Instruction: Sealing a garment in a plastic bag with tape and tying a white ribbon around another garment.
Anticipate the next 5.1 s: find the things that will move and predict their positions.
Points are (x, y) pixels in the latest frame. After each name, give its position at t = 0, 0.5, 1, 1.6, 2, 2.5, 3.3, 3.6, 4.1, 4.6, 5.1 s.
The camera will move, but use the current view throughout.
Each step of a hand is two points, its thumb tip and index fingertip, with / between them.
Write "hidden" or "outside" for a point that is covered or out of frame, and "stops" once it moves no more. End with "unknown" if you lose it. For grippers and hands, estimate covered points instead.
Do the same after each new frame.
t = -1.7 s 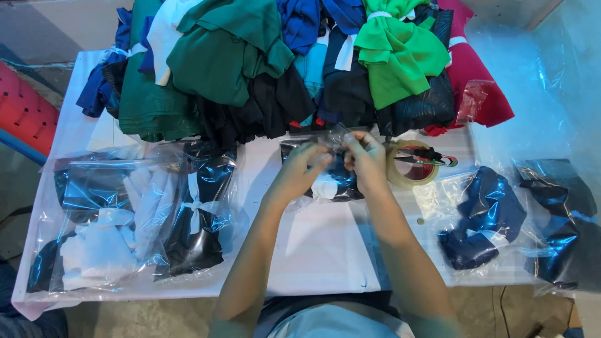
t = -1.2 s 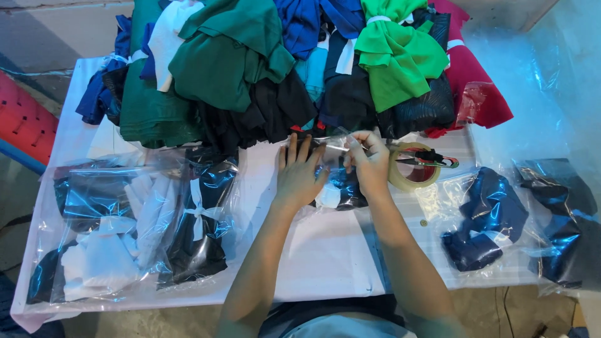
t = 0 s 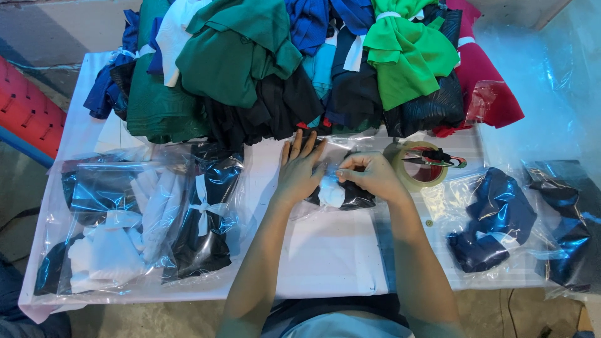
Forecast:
left hand: (324, 164)/(326, 141) (320, 157)/(326, 141) (340, 187)/(329, 147) (342, 179)/(329, 145) (337, 182)/(328, 143) (331, 176)/(328, 146) (320, 168)/(327, 150) stops
right hand: (336, 172)/(336, 173) (335, 178)/(334, 176) (337, 179)/(335, 178) (349, 146)/(356, 137) (334, 173)/(339, 157) (340, 168)/(341, 155) (324, 191)/(332, 161) (314, 199)/(328, 162) (328, 200)/(328, 163) (332, 176)/(334, 158) (336, 173)/(334, 161)

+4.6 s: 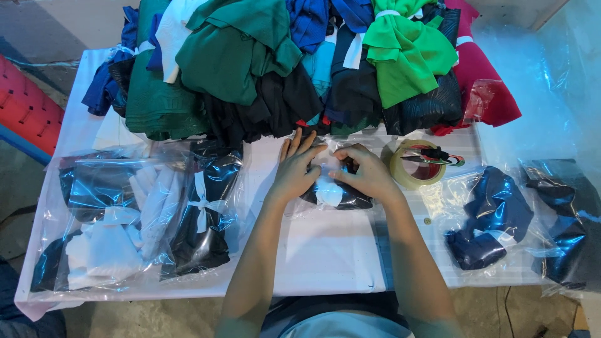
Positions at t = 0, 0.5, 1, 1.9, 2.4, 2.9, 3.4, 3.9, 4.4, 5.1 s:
black garment in clear plastic bag: (331, 177) (330, 177) (330, 176) (329, 124) (333, 118) (359, 114) (365, 111) (308, 162) (301, 174) (301, 180)
left hand: (317, 166)/(326, 148) (318, 167)/(327, 148) (314, 163)/(326, 147) (313, 143)/(306, 136) (322, 153)/(313, 138) (295, 134)/(309, 139) (359, 202)/(358, 203) (354, 187)/(360, 174) (330, 179)/(311, 158) (330, 178)/(311, 159)
right hand: (332, 174)/(333, 156) (335, 171)/(333, 159) (326, 213)/(325, 175) (340, 149)/(354, 133) (346, 144)/(356, 135) (375, 151)/(379, 128) (372, 157)/(374, 132) (363, 144)/(363, 147) (349, 147)/(351, 145) (348, 150)/(350, 151)

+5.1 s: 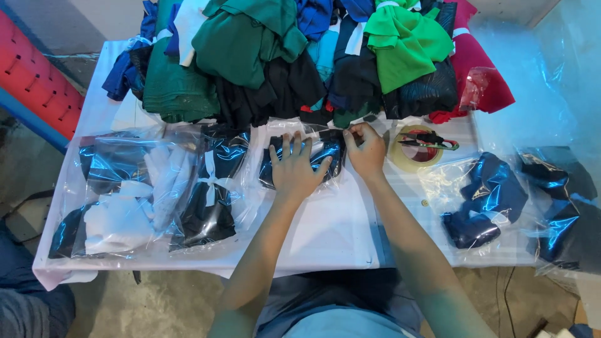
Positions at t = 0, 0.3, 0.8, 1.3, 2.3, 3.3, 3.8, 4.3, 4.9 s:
black garment in clear plastic bag: (302, 158) (301, 156) (307, 146) (321, 131) (163, 176) (155, 169) stops
left hand: (330, 156)/(312, 139) (330, 155)/(312, 139) (321, 142)/(306, 128) (283, 130)/(283, 126) (183, 175)/(157, 162) (149, 177)/(121, 161) (192, 158)/(153, 156) (341, 135)/(341, 136) (340, 135)/(338, 134)
right hand: (347, 131)/(349, 132) (346, 130)/(348, 131) (341, 137)/(352, 140) (361, 121)/(366, 114) (351, 127)/(351, 121) (348, 128)/(348, 122) (345, 130)/(345, 127) (350, 132)/(345, 132) (365, 58)/(363, 58)

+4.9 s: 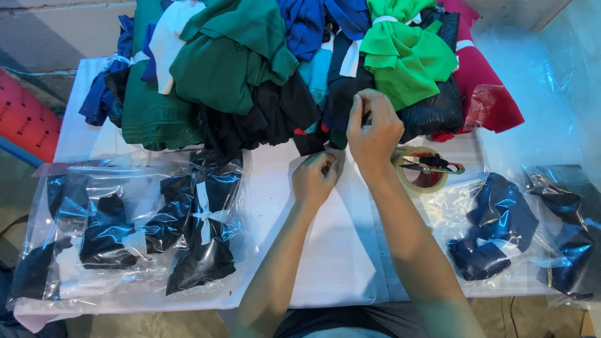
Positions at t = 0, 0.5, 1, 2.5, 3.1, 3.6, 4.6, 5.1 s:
bright green garment: (406, 51) (402, 40) (327, 162) (317, 192) (316, 187) (310, 178) stops
white ribbon: (384, 20) (384, 20) (322, 144) (313, 164) (331, 170) (325, 164) (315, 167) (319, 168)
left hand: (336, 163)/(335, 162) (338, 161)/(338, 162) (316, 141)/(322, 139) (313, 150)/(327, 148) (329, 166)/(326, 149) (317, 152)/(311, 136) (309, 140)/(311, 131) (312, 135)/(309, 136)
right hand: (361, 92)/(359, 93) (398, 45)/(399, 44) (376, 127)/(373, 128) (326, 167)/(324, 158) (352, 153)/(344, 156) (323, 171)/(327, 175) (328, 166)/(329, 150) (321, 187)/(322, 181)

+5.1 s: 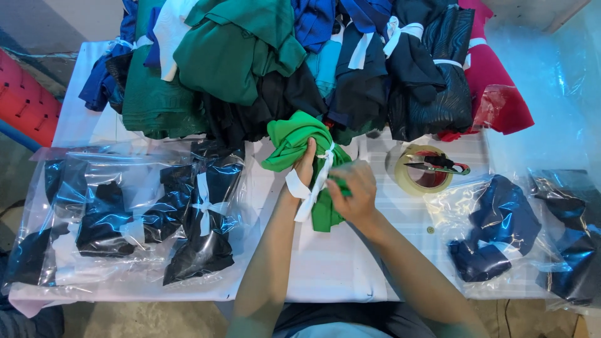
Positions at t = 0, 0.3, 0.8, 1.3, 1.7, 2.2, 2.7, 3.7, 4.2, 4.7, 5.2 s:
bright green garment: (313, 169) (321, 172) (324, 182) (320, 179) (320, 178) (317, 179) (319, 174) (324, 177) stops
white ribbon: (325, 161) (333, 170) (333, 181) (331, 179) (328, 176) (330, 178) (332, 173) (338, 169) stops
left hand: (318, 128)/(314, 129) (343, 162)/(330, 141) (332, 159)/(328, 164) (318, 166)/(322, 152) (322, 172)/(323, 149) (325, 168)/(328, 155) (325, 142)/(317, 130) (331, 156)/(337, 153) (329, 159)/(332, 159) (330, 157)/(328, 160) (333, 159)/(334, 158)
right hand: (326, 182)/(327, 176) (346, 158)/(343, 162) (346, 158)/(346, 155) (372, 143)/(369, 142) (340, 161)/(343, 165) (358, 168)/(346, 143) (336, 160)/(335, 158) (345, 151)/(346, 153) (343, 157)/(340, 155) (343, 155)/(340, 157) (355, 150)/(351, 150)

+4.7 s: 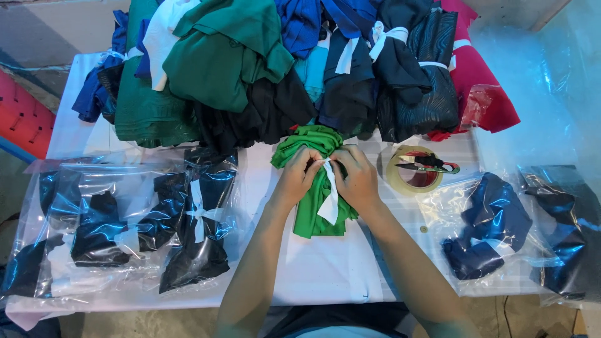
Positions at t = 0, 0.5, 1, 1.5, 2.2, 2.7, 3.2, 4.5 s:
bright green garment: (316, 179) (317, 180) (319, 179) (311, 178) (309, 178) (297, 180) (298, 181) (318, 177)
white ribbon: (329, 172) (329, 168) (332, 162) (306, 180) (329, 184) (351, 166) (368, 105) (381, 62)
left hand: (322, 160)/(320, 163) (325, 162)/(326, 161) (325, 157)/(326, 156) (321, 154)/(315, 142) (277, 152)/(292, 151) (269, 151)/(284, 157) (274, 144)/(284, 154) (303, 152)/(295, 134)
right hand: (334, 157)/(331, 159) (346, 152)/(342, 153) (360, 149)/(352, 148) (301, 195)/(295, 198) (377, 159)/(373, 166) (398, 136)/(397, 134) (391, 85)/(390, 74) (344, 155)/(348, 144)

